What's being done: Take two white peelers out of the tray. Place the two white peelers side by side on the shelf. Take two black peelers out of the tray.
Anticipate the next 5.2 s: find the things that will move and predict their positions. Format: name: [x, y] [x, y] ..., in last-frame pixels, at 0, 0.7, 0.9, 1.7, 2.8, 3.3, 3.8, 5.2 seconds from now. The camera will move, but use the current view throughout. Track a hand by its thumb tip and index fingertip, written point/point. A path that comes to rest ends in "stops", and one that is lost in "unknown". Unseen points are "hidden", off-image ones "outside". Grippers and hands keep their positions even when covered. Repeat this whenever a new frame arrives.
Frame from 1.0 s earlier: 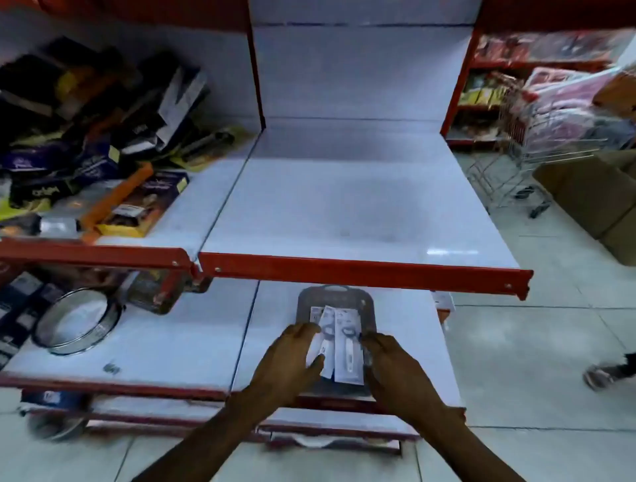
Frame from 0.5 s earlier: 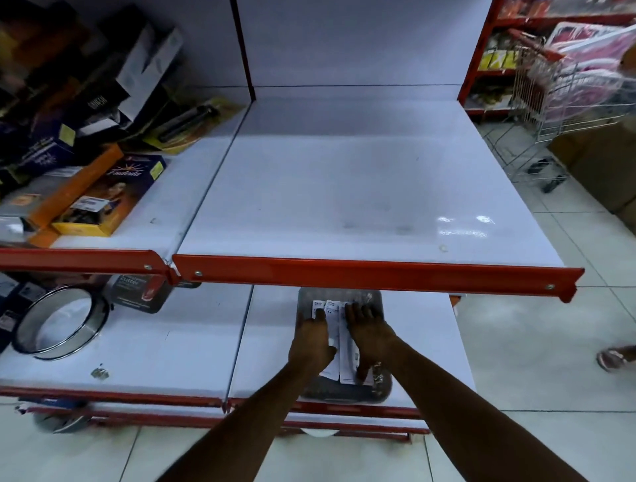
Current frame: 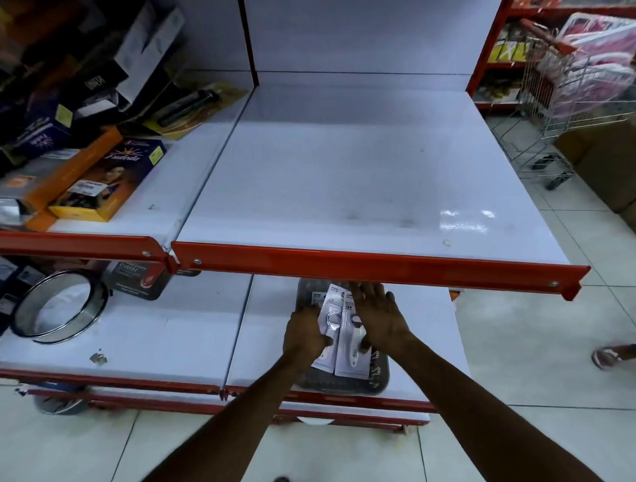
white peeler in blister pack: [330, 330] [317, 321] [294, 222] [300, 207] stops
white peeler in blister pack: [355, 340] [387, 332] [416, 245] [347, 209] [352, 218] stops
black peeler in blister pack: hidden [321, 357] [321, 357] [321, 357] [321, 357] [326, 334] [325, 330] [307, 339]
black peeler in blister pack: hidden [352, 366] [352, 366] [352, 366] [352, 366] [348, 336] [348, 332] [357, 350]
left hand: [336, 338]/[323, 320] [303, 325]/[302, 330] [269, 232]/[248, 195] [311, 220]/[309, 193] [328, 368]/[328, 333] [323, 370]/[334, 296] [322, 369]/[335, 306] [302, 364]/[318, 331]
right hand: [357, 338]/[352, 276] [406, 319]/[405, 293] [455, 193]/[477, 131] [330, 210]/[346, 192] [363, 361]/[359, 339] [345, 367]/[345, 296] [346, 365]/[343, 303] [374, 341]/[373, 325]

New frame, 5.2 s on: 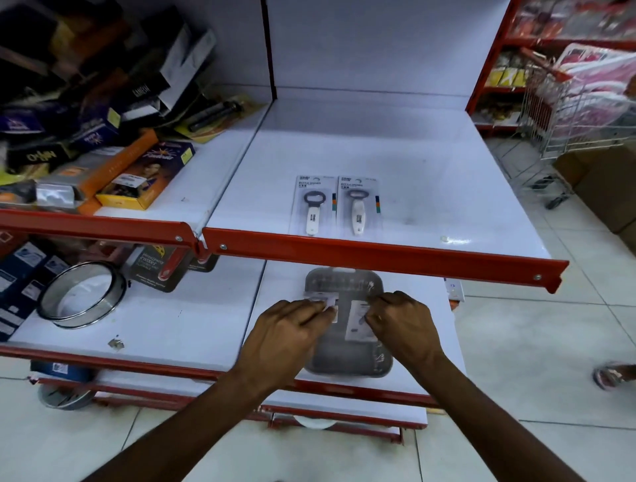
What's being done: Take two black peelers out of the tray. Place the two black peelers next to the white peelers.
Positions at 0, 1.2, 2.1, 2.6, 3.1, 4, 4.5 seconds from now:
black peeler in blister pack: [320, 309] [431, 183] [412, 208] stops
black peeler in blister pack: [363, 322] [463, 186] [464, 213] [462, 217] [461, 219] [456, 209] [454, 208]
left hand: [310, 345]/[326, 314] [418, 199]/[425, 194] [424, 220]/[412, 189] [417, 232]/[413, 199] [420, 235]/[415, 200] [364, 225]/[366, 188] [325, 225]/[324, 183]
right hand: [376, 330]/[376, 315] [476, 224]/[468, 218] [449, 214]/[448, 198] [445, 222]/[442, 205] [438, 222]/[442, 210] [408, 214]/[401, 199] [411, 213]/[402, 199]

